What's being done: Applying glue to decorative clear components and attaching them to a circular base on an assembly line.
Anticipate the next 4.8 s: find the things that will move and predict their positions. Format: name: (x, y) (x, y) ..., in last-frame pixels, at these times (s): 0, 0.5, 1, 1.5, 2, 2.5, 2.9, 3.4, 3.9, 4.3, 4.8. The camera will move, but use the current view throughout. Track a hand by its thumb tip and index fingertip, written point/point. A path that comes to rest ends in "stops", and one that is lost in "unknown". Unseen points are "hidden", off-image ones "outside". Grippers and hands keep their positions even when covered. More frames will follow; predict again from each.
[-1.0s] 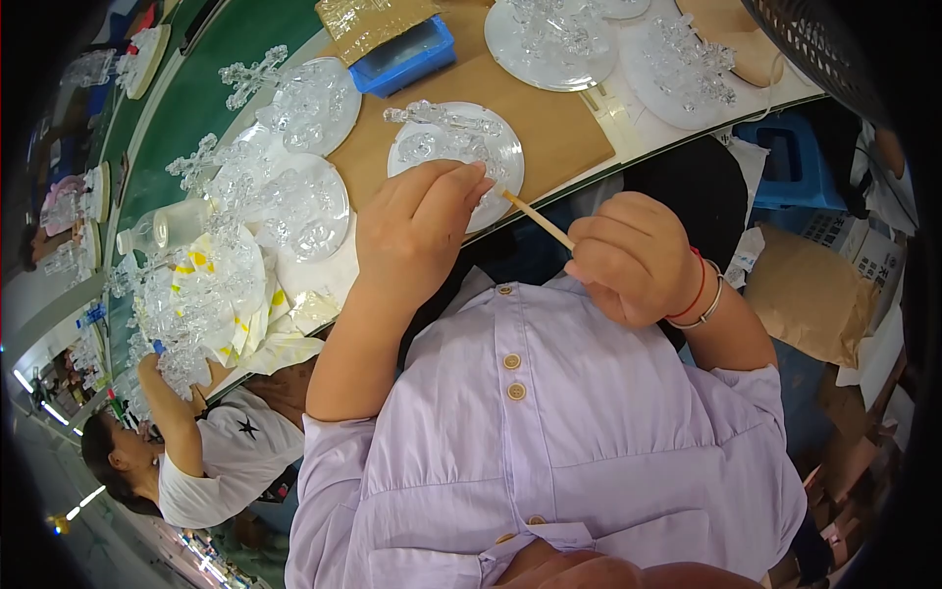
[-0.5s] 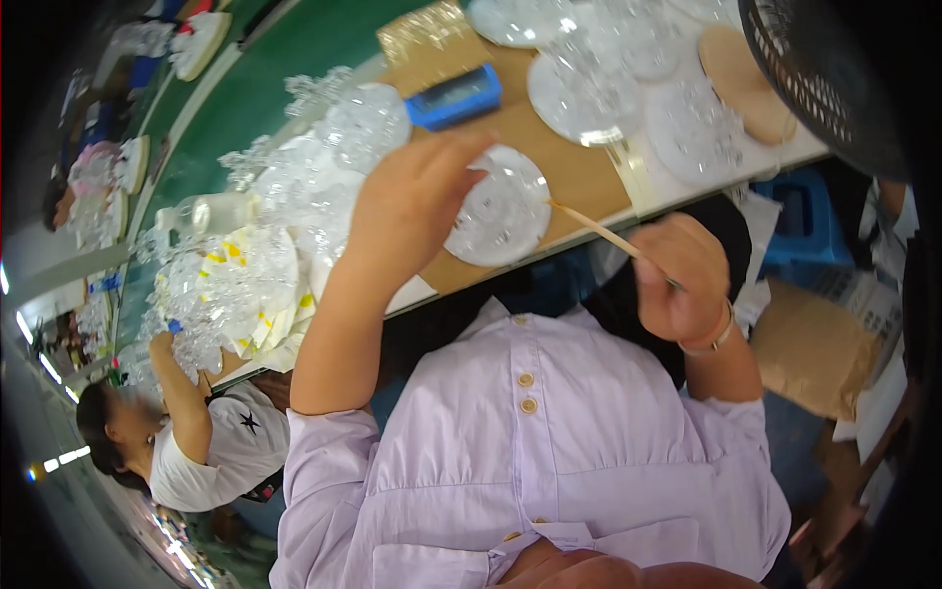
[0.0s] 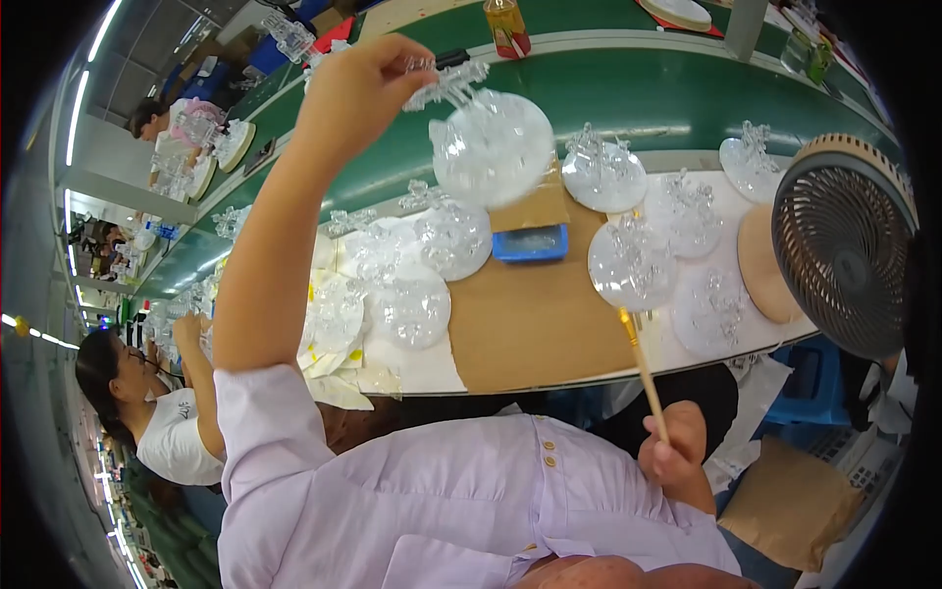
clear ornament on round white base: (490, 141) (472, 111) (480, 124) (480, 124) (480, 124) (480, 124) (480, 124) (480, 124) (480, 124) (480, 124) hidden
clear ornament on round white base: (450, 237) (450, 237) (436, 216) (483, 338) (502, 345) (508, 336) (500, 333) (501, 326) (500, 326) (504, 317) (502, 317)
wooden-handled glue brush: (646, 375) (652, 350) (638, 353) (639, 322) (613, 283) (605, 281) (565, 261) (528, 248) (533, 245) (583, 260) (574, 385)
left hand: (425, 78)/(418, 59) (445, 75)/(423, 47) (408, 180)/(407, 169) (461, 313)/(459, 297) (497, 313)/(487, 289) (491, 312)/(484, 299) (483, 316)/(473, 299) (480, 311)/(469, 298) (472, 314)/(466, 301) (474, 305)/(466, 291) (461, 308)/(455, 292)
right hand: (643, 454)/(651, 446) (646, 427)/(650, 417) (636, 434)/(633, 416) (674, 410)/(686, 368) (652, 353)/(650, 318) (645, 330)/(646, 310) (578, 267)/(586, 262) (534, 248)/(541, 242) (531, 242)/(545, 239) (603, 263)/(613, 258) (595, 405)/(602, 398)

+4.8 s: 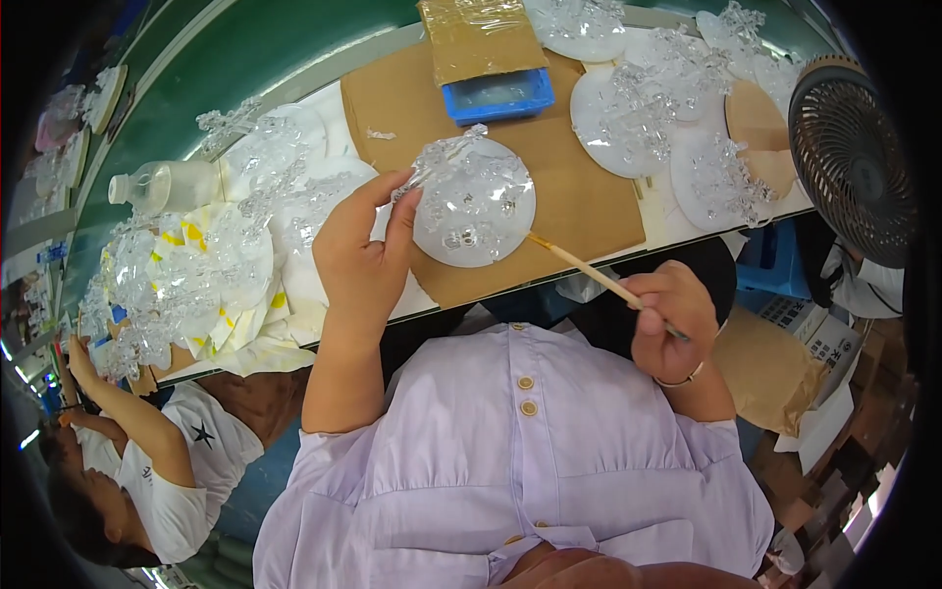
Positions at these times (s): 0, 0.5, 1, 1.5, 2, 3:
wooden-handled glue brush: (606, 281) (540, 266) (523, 237) (532, 224) (501, 249) (532, 218)
left hand: (413, 196)/(401, 175) (412, 197)/(400, 180) (418, 196)/(410, 181) (427, 197)/(422, 179) stops
right hand: (644, 306)/(645, 294) (557, 305)/(575, 298) (548, 288)/(544, 280) (571, 229)/(570, 220) (538, 286)/(539, 282) (557, 241)/(564, 238)

